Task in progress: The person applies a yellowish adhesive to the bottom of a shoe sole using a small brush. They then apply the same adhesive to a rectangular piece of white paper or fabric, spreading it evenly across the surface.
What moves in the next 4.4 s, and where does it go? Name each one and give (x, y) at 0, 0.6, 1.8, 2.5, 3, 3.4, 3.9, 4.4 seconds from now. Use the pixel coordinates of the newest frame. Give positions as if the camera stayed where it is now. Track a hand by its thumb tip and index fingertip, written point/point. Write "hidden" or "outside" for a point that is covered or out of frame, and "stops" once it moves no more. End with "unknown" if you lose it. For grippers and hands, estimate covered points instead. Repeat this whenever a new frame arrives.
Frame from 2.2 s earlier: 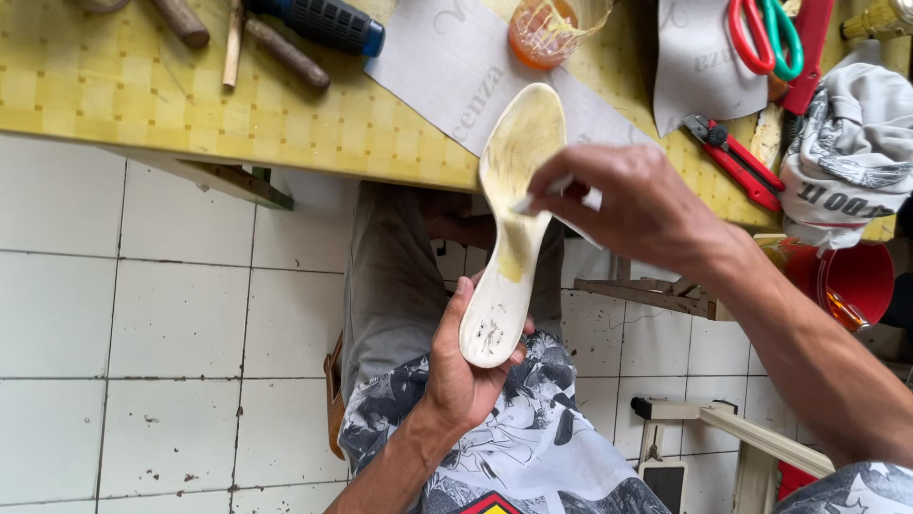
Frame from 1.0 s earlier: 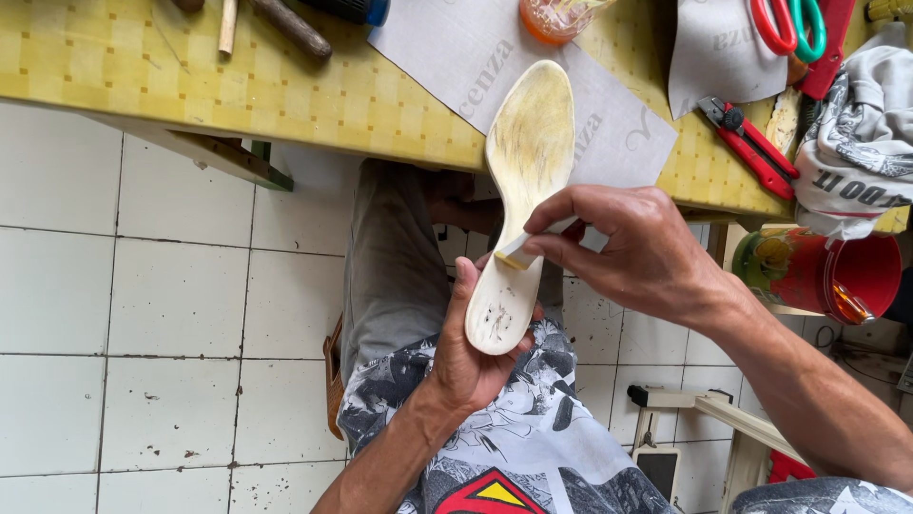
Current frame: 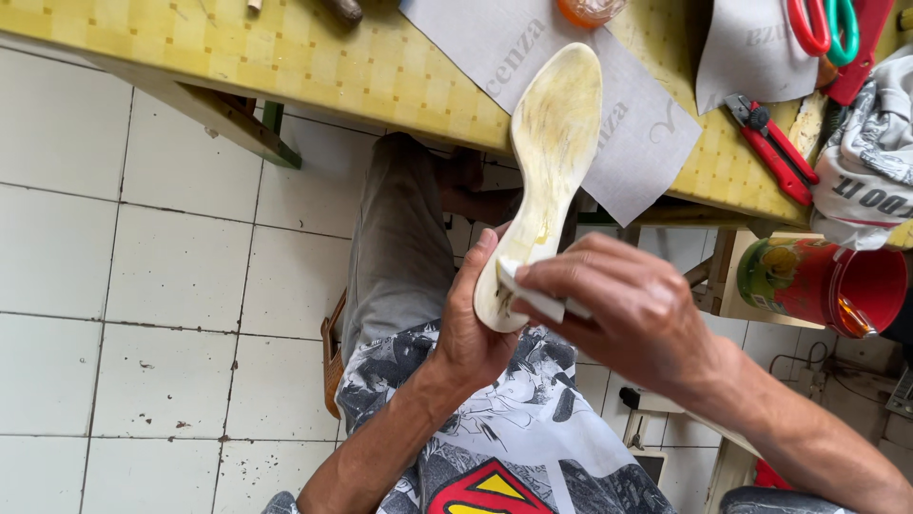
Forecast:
small white glue spreader: (534, 293) (541, 327) (501, 346) (590, 180) (559, 261) (603, 231) (583, 268) (611, 192)
left hand: (485, 234)/(533, 224) (480, 231)/(527, 219) (477, 231)/(523, 220) (468, 234)/(519, 223) (477, 236)/(520, 226) (471, 236)/(519, 235) (471, 238)/(514, 231) (473, 245)/(502, 246)
right hand: (509, 311)/(521, 283) (514, 342)/(516, 311) (520, 369)/(492, 343) (566, 200)/(582, 168) (535, 278)/(547, 250) (581, 243)/(588, 220) (559, 284)/(566, 263) (578, 206)/(590, 181)

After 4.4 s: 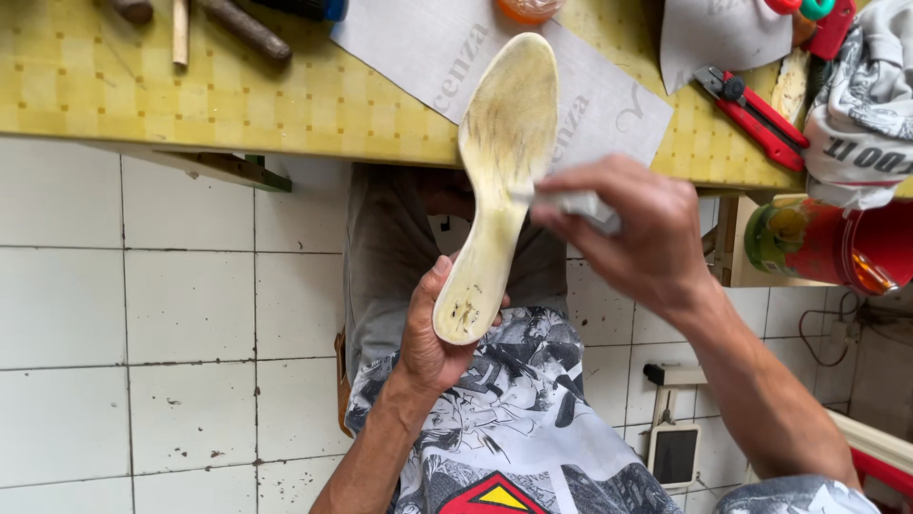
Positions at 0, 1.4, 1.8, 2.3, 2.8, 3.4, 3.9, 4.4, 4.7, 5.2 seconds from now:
cream shoe sole: (501, 187) (501, 202) (501, 206) (502, 206) (498, 197) (492, 192) (495, 189) (495, 186) (490, 192) (489, 190)
small white glue spreader: (564, 201) (575, 192) outside outside outside (492, 288) (475, 267) (487, 236) (518, 232) (481, 277)
left hand: (442, 264)/(476, 259) (446, 265)/(491, 253) (444, 268)/(489, 252) (443, 265)/(493, 249) (441, 258)/(495, 248) (438, 245)/(494, 244) (447, 245)/(486, 245) (442, 246)/(486, 243) (428, 242)/(495, 231) (442, 238)/(497, 229)
right hand: (532, 219)/(541, 193) (557, 211)/(561, 182) outside outside outside (475, 317)/(481, 278) (453, 295)/(464, 259) (465, 262)/(475, 225) (494, 257)/(503, 217) (463, 301)/(470, 274)

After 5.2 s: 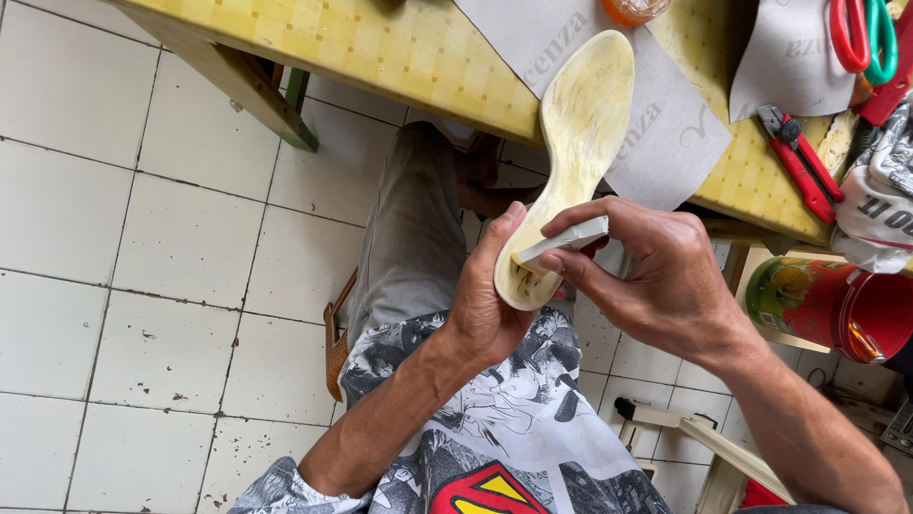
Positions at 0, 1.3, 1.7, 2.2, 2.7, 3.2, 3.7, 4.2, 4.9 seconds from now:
small white glue spreader: (562, 241) (562, 311) (560, 248) (642, 238) (622, 268) (592, 257) (532, 306) (596, 242) (633, 209)
left hand: (518, 204)/(565, 209) (511, 197)/(548, 199) (510, 199)/(551, 201) (511, 209)/(548, 203) (505, 217)/(535, 208) (507, 217)/(540, 212) (506, 212)/(550, 210) (501, 218)/(538, 212) (496, 219)/(530, 216)
right hand: (540, 261)/(550, 237) (555, 348)/(535, 319) (548, 273)/(544, 245) (632, 262)/(619, 229) (598, 287)/(605, 254) (568, 268)/(579, 247) (518, 318)/(523, 296) (576, 256)/(588, 228) (607, 224)/(622, 197)

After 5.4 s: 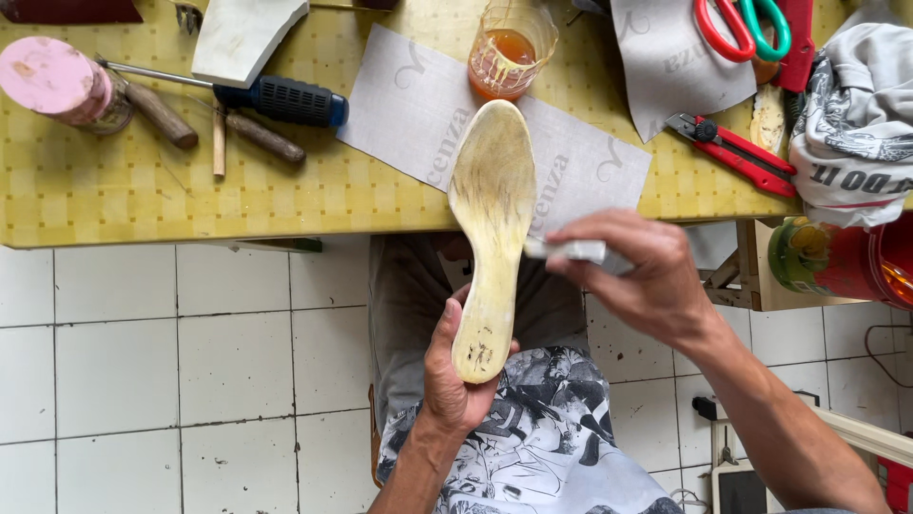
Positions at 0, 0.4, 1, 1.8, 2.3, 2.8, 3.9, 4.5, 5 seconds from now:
cream shoe sole: (491, 240) (491, 258) (486, 270) (488, 252) (492, 255) (490, 262) (597, 216) (872, 34) (865, 56)
small white glue spreader: (566, 250) (576, 247) (563, 229) (480, 342) (473, 341) (495, 347) (843, 196) outside outside
left hand: (451, 305)/(483, 286) (449, 315)/(482, 291) (444, 321)/(475, 299) (450, 315)/(473, 299) (457, 317)/(475, 301) (439, 314)/(477, 297) (533, 262)/(566, 242) (800, 69)/(797, 73) (825, 85)/(821, 76)
right hand: (549, 271)/(550, 244) (561, 270)/(562, 240) (547, 249)/(544, 229) (473, 349)/(464, 343) (478, 344)/(469, 346) (478, 363)/(481, 337) (795, 227)/(846, 185) (873, 290)/outside (872, 303)/outside

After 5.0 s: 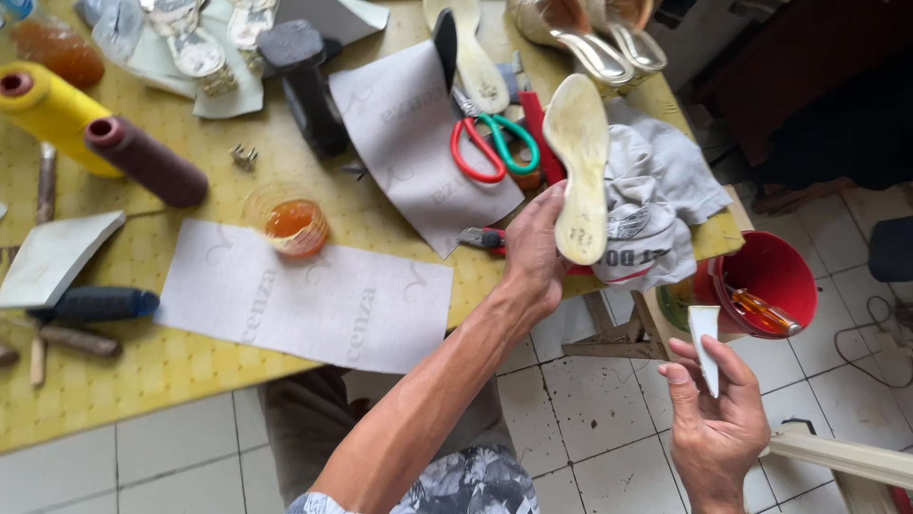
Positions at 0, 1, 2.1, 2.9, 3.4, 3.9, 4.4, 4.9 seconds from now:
cream shoe sole: (581, 167) (547, 179) stops
small white glue spreader: (705, 346) (286, 159) (357, 252) (218, 200) (217, 220) (248, 293) (295, 404) (396, 228)
clear plastic cup of amber glue: (288, 220) (288, 220) (384, 247) (384, 247) (384, 247) (384, 247) (384, 247) (385, 262)
rectangular white printed fabric strip: (307, 296) (300, 304) (278, 329) (274, 315) (268, 311) (283, 355) (327, 356) (308, 382)
left hand: (564, 192)/(570, 181) (386, 365)/(408, 368) (283, 427)/(298, 398) outside/(362, 422) (352, 486)/(348, 473) (270, 453)/(295, 446) (269, 457)/(302, 425) (281, 463)/(302, 425)
right hand: (671, 368)/(705, 338) (271, 267)/(270, 154) (362, 300)/(342, 260) (241, 248)/(219, 191) (234, 252)/(208, 204) unknown

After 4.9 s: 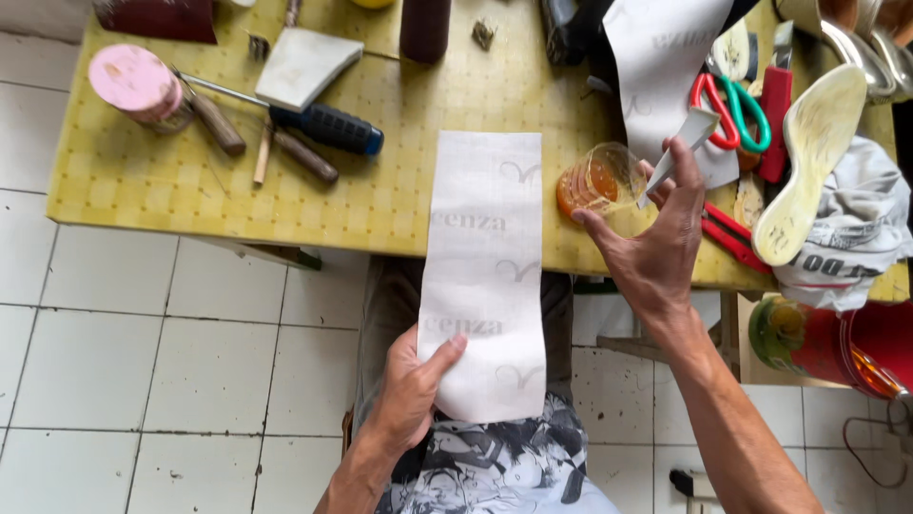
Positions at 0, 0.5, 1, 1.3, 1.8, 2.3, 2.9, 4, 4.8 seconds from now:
small white glue spreader: (678, 153) (734, 138) (566, 249) (488, 191) (472, 219) (497, 183) (686, 154) (665, 157) (460, 75)
rectangular white printed fabric strip: (485, 274) (467, 227) (473, 206) (459, 182) (459, 182) (459, 182) (478, 220) (479, 203) (471, 206)
left hand: (462, 335)/(468, 311) (449, 281)/(454, 266) (431, 282)/(446, 275) (444, 315)/(453, 321) (460, 340)/(455, 318) (433, 307)/(416, 284) (447, 284)/(460, 281) (449, 250)/(407, 291) (442, 242)/(418, 281)
right hand: (575, 213)/(676, 142) (710, 160)/(732, 137) (559, 281)/(563, 244) (496, 230)/(477, 190) (468, 248)/(470, 217) (494, 218)/(492, 183) (671, 167)/(682, 134) (664, 170)/(662, 150) (450, 86)/(464, 63)

